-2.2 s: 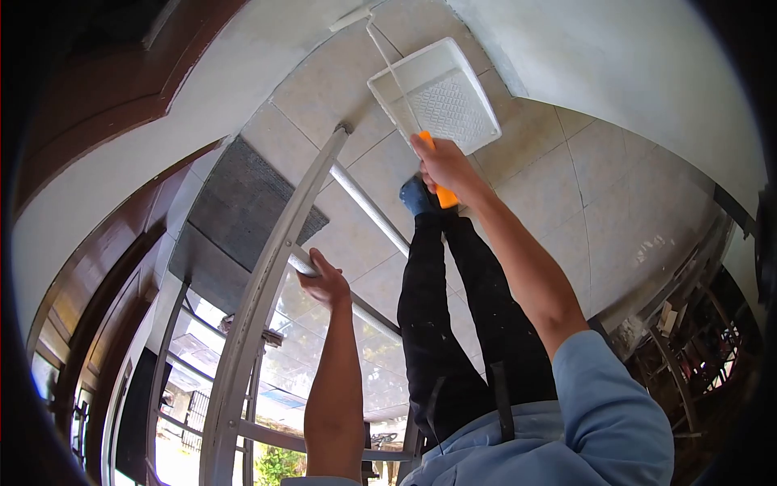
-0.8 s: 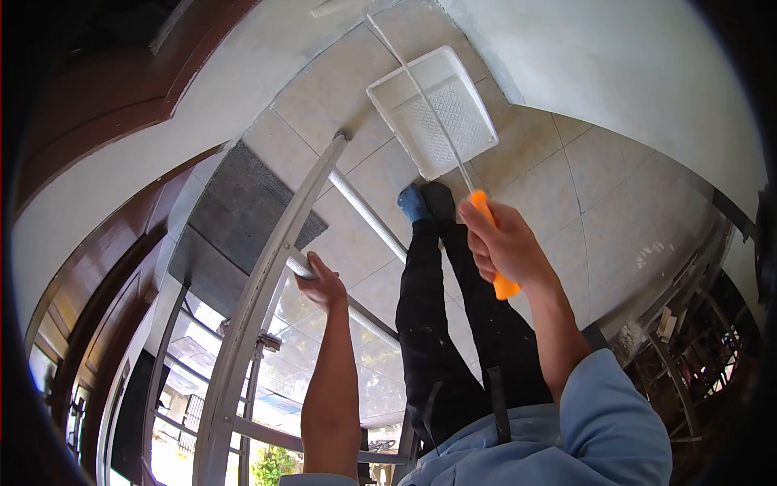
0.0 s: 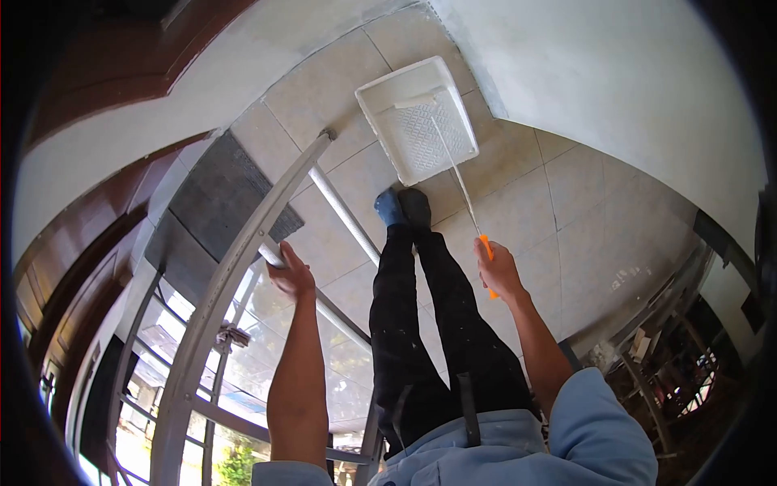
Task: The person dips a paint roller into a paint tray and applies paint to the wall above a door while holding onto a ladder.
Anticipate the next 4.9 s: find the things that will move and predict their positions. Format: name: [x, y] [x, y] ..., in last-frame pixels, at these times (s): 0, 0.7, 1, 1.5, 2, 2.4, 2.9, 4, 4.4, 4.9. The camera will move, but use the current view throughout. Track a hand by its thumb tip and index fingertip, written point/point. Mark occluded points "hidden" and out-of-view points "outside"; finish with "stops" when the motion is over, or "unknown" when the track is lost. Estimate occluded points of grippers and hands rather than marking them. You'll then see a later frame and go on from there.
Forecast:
paint roller with orange handle: [460, 182] [448, 157] [452, 158] [468, 193] [462, 173] [458, 156] [466, 180] [463, 177] [473, 214] [466, 195]
right hand: [476, 239]/[480, 261] [462, 195]/[466, 214] [470, 197]/[472, 216] [491, 246]/[492, 259] [482, 220]/[480, 237] [478, 197]/[479, 213] [491, 239]/[492, 253] [484, 232]/[485, 244] [496, 274]/[500, 284] [485, 253]/[486, 267]

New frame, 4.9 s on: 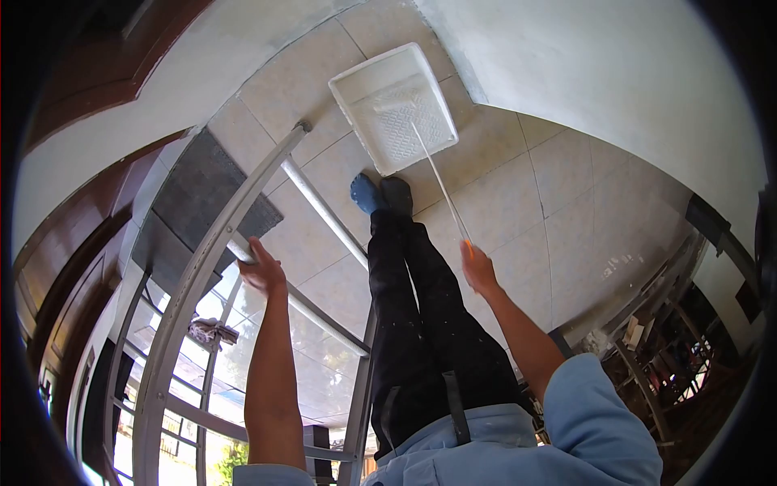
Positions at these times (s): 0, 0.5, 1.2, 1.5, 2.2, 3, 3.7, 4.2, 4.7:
paint roller with orange handle: [442, 182] [432, 160] [433, 157] [449, 194] [452, 207] [445, 195] [386, 173] [234, 186] [225, 192]
left hand: [252, 235]/[253, 246] [253, 236]/[253, 248] [254, 234]/[256, 248] [256, 236]/[257, 249] [230, 427]/[209, 428] [208, 399]/[208, 392] [208, 398]/[209, 394] [209, 399]/[213, 400] [207, 398]/[208, 394]
right hand: [463, 242]/[466, 257] [455, 220]/[458, 233] [453, 204]/[453, 227] [476, 256]/[477, 274] [472, 260]/[471, 271] [462, 241]/[465, 260] [429, 248]/[430, 270] [304, 277]/[315, 304] [296, 310]/[310, 332]

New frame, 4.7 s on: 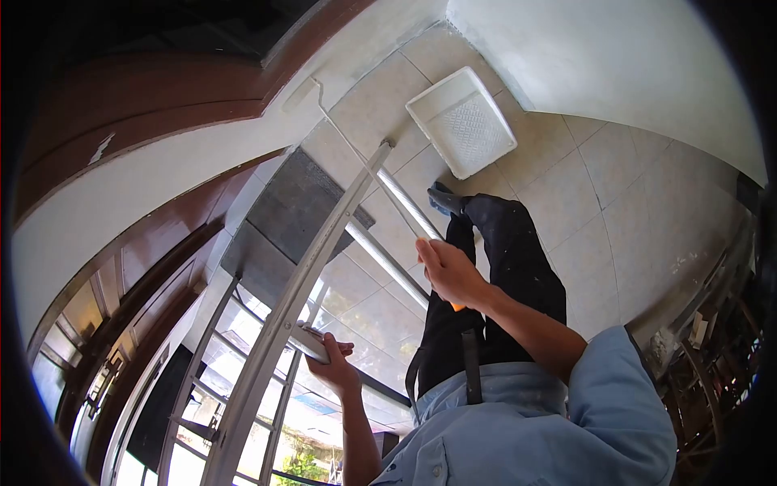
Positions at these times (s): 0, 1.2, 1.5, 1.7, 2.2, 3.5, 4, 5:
right hand: [419, 242]/[425, 265] [428, 253]/[435, 277] [428, 256]/[432, 280] [426, 254]/[430, 280] [431, 256]/[436, 282] [427, 254]/[430, 278] [421, 260]/[426, 283] [414, 269]/[423, 291]

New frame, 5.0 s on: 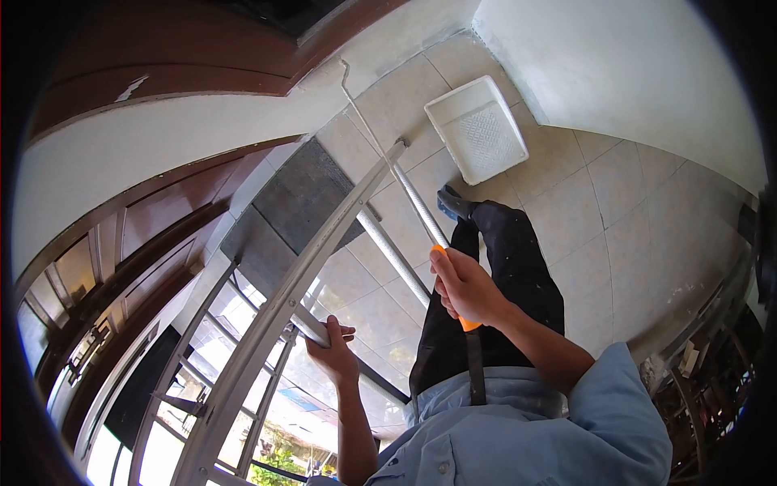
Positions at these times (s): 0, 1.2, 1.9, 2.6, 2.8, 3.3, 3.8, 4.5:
paint roller with orange handle: [388, 162] [382, 178] [377, 180] [369, 179] [371, 183] [375, 176] [385, 165] [380, 160]
right hand: [432, 253]/[438, 277] [411, 247]/[419, 272] [414, 266]/[422, 289] [399, 249]/[407, 270] [407, 265]/[414, 288] [405, 238]/[413, 261] [417, 216]/[424, 238] [423, 204]/[429, 229]

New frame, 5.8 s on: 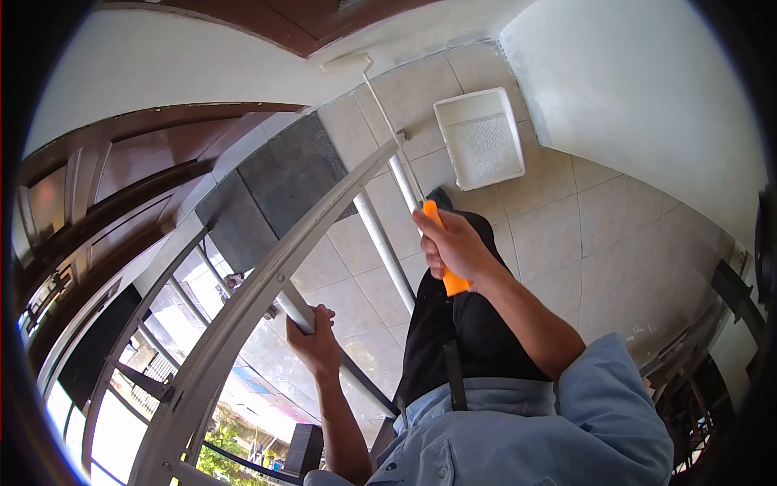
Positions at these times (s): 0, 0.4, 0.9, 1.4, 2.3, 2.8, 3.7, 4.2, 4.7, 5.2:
paint roller with orange handle: [399, 146] [406, 146] [499, 189] [509, 166] [515, 188] [514, 172] [520, 187] [511, 164] [519, 188] [513, 167]
right hand: [414, 214]/[431, 236] [418, 201]/[425, 219] [506, 228]/[506, 244] [509, 200]/[507, 212] [523, 227]/[520, 240] [525, 205]/[522, 220] [534, 225]/[532, 241] [523, 195]/[521, 218] [532, 223]/[531, 242] [522, 196]/[519, 221]

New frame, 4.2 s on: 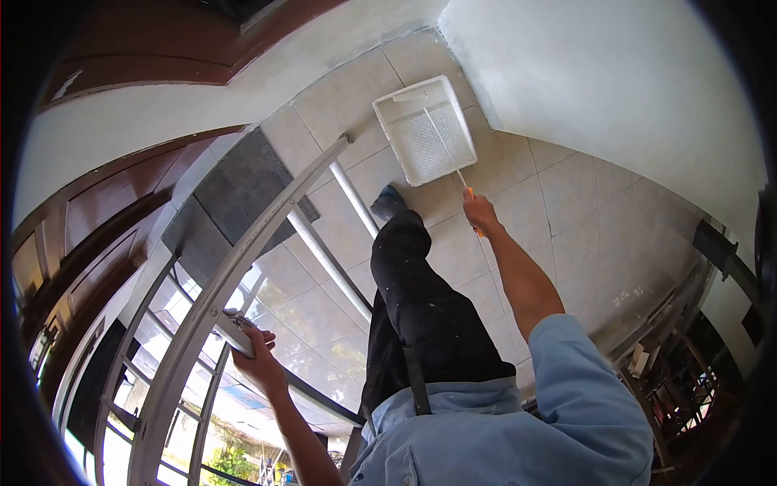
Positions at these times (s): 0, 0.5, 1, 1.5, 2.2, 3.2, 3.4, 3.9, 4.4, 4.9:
paint roller with orange handle: [449, 156] [462, 179] [452, 159] [460, 185] [460, 184] [322, 155] [318, 163] [332, 156] stops
left hand: [254, 328]/[256, 330] [251, 328]/[252, 328] [253, 328]/[253, 328] [253, 327]/[248, 329] [303, 232]/[292, 228] [245, 233]/[238, 225] [245, 235]/[237, 228] [245, 236]/[235, 222] stops
right hand: [465, 187]/[467, 211] [480, 215]/[483, 234] [464, 188]/[465, 214] [473, 225]/[477, 243] [477, 220]/[479, 241] [352, 189]/[357, 211] [347, 200]/[353, 223] [364, 200]/[372, 221] [370, 206]/[377, 227] [368, 218]/[375, 242]

